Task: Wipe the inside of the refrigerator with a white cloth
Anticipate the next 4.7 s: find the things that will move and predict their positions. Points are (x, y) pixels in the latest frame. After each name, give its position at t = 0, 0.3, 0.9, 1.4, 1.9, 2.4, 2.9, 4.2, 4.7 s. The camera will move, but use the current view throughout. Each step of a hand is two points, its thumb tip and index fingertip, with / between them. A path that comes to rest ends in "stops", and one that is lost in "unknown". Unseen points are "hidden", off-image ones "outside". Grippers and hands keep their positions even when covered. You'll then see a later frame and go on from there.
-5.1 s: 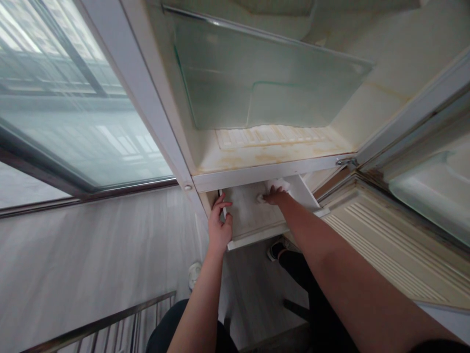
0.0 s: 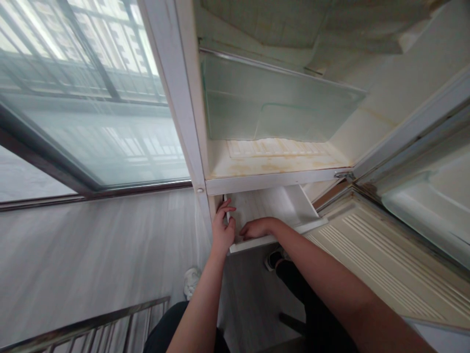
right hand: (246, 240)/(244, 246) (288, 223)/(287, 228) (305, 211)/(302, 215) stops

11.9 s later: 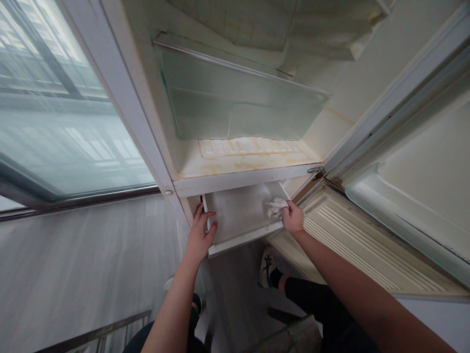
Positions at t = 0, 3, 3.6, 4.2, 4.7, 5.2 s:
white cloth: (277, 207) hidden hidden (217, 235) (246, 223) (289, 213)
left hand: (215, 222)/(215, 215) (209, 215)/(210, 213) stops
right hand: (285, 208)/(283, 212) (221, 252)/(225, 251) (278, 222)/(281, 223) (213, 240)/(221, 241) (252, 230)/(253, 226) (289, 224)/(290, 217)

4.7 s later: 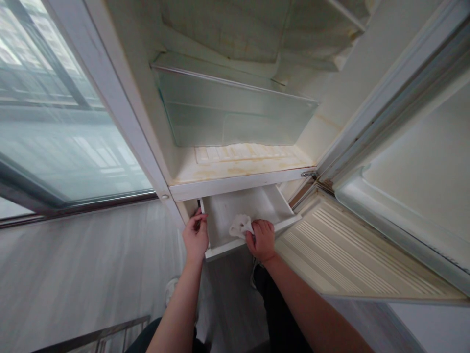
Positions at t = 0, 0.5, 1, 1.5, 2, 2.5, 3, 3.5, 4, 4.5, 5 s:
white cloth: (241, 227) (284, 216) (282, 218) stops
left hand: (204, 219)/(206, 217) (205, 220)/(206, 218) (204, 220)/(207, 219) (262, 241)/(261, 227) (257, 254)/(266, 241) (256, 254)/(261, 245) (257, 254)/(259, 248) stops
right hand: (247, 233)/(248, 229) (284, 228)/(285, 221) (281, 230)/(285, 219) (282, 230)/(284, 219) (281, 232)/(284, 220) (281, 232)/(286, 219) stops

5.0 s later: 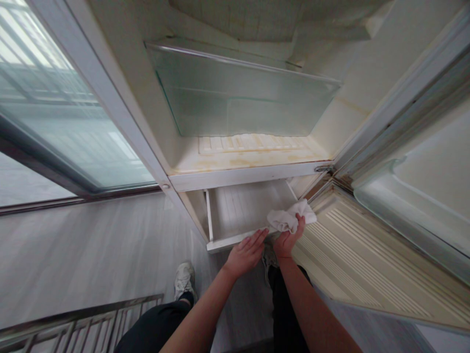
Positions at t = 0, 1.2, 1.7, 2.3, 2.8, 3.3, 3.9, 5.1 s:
white cloth: (290, 218) (289, 217) (290, 218) (290, 217) (290, 217) (290, 217) (289, 215) (266, 218)
white plastic fridge drawer: (253, 211) (253, 211) (253, 211) (253, 211) (253, 211) (253, 211) (252, 208) (247, 198)
left hand: (261, 250)/(263, 245) (262, 249)/(264, 244) (262, 250)/(265, 242) (262, 249)/(264, 244) (262, 248)/(264, 245) (264, 248)/(265, 244) (261, 244)/(264, 240) (257, 229)/(259, 211)
right hand: (288, 231)/(297, 217) (288, 230)/(298, 217) (289, 231)/(296, 218) (289, 230)/(297, 217) (289, 230)/(295, 217) (289, 230)/(297, 217) (287, 226)/(289, 215) (263, 227)/(260, 220)

